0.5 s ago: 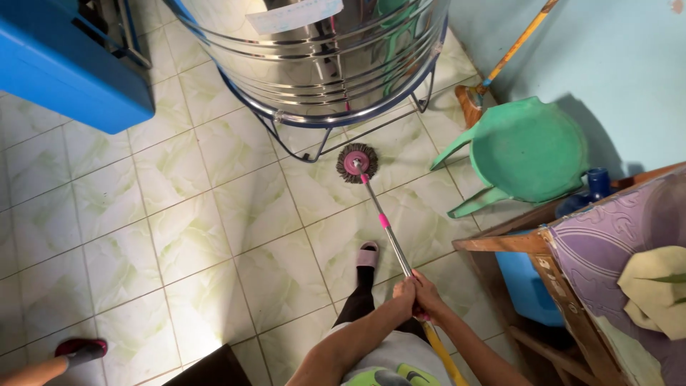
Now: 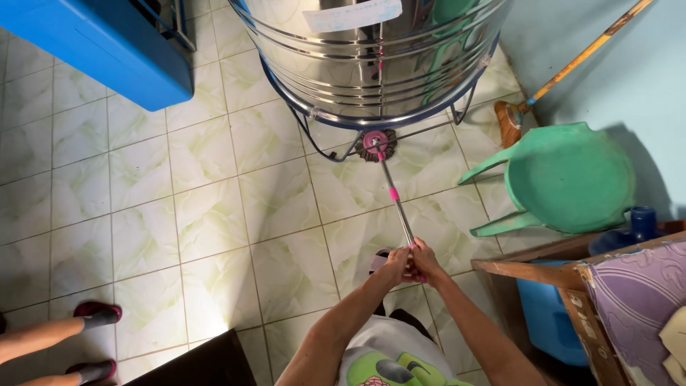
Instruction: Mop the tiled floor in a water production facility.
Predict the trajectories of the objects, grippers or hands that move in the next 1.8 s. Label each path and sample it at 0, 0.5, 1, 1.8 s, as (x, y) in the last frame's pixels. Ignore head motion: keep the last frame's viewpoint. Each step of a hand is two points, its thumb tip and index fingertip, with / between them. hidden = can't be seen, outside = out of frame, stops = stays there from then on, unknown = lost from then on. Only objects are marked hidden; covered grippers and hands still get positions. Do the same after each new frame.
spin mop with pink head and metal handle: (393, 194) (395, 263) (336, 228) (240, 157)
left hand: (409, 246)/(415, 252) (438, 305)/(448, 313) (387, 260)/(390, 263) (280, 180)/(290, 181)
right hand: (412, 245)/(411, 236) (448, 323)/(445, 313) (382, 272)/(380, 258) (283, 190)/(284, 179)

